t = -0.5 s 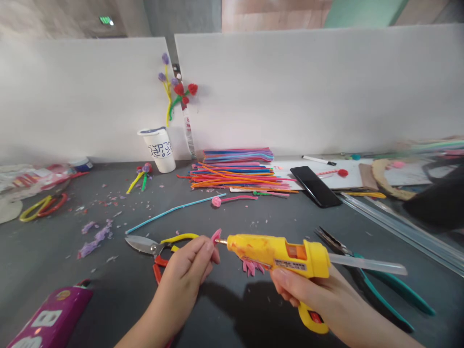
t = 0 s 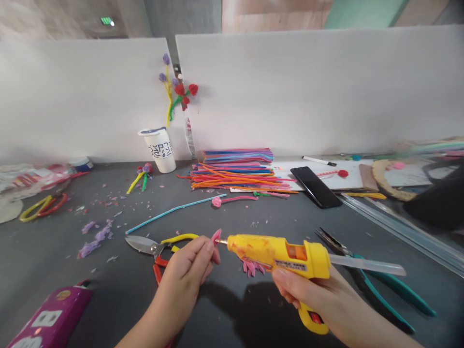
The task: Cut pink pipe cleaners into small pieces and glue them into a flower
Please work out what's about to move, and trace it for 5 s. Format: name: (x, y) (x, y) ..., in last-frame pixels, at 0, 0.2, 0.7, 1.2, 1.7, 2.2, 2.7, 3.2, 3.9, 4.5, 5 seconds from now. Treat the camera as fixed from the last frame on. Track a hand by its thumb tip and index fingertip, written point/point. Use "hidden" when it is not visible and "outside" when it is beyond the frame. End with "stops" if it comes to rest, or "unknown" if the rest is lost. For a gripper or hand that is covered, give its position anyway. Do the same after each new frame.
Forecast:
yellow hot glue gun: (279, 255) (279, 256) (280, 257) (278, 244) (263, 249) (265, 243) (268, 236) stops
pink pipe cleaner stem with flower bud: (215, 239) (216, 238) (215, 238) (219, 241) (224, 243) (218, 239) (199, 229) (209, 233) (215, 237) (232, 257) (234, 261)
pile of pink pipe cleaner pieces: (254, 268) (254, 268) (254, 268) (254, 268) (245, 257) (224, 267) stops
left hand: (213, 241)/(216, 267) (214, 242)/(216, 266) (213, 242)/(216, 266) (216, 244)/(220, 266) (221, 246)/(224, 268) (217, 240)/(224, 254) (206, 232)/(212, 237) (212, 237)/(217, 245) (220, 241)/(230, 251) (231, 262)/(236, 279) (233, 268)/(236, 286)
right hand: (272, 265)/(291, 293) (270, 266)/(294, 296) (269, 270)/(287, 297) (290, 252)/(292, 251) (286, 261)/(274, 261) (269, 257)/(268, 258) (221, 273)/(224, 277) (227, 268)/(227, 270) (242, 253)/(239, 251) (245, 246)/(246, 257) (243, 250)/(245, 261)

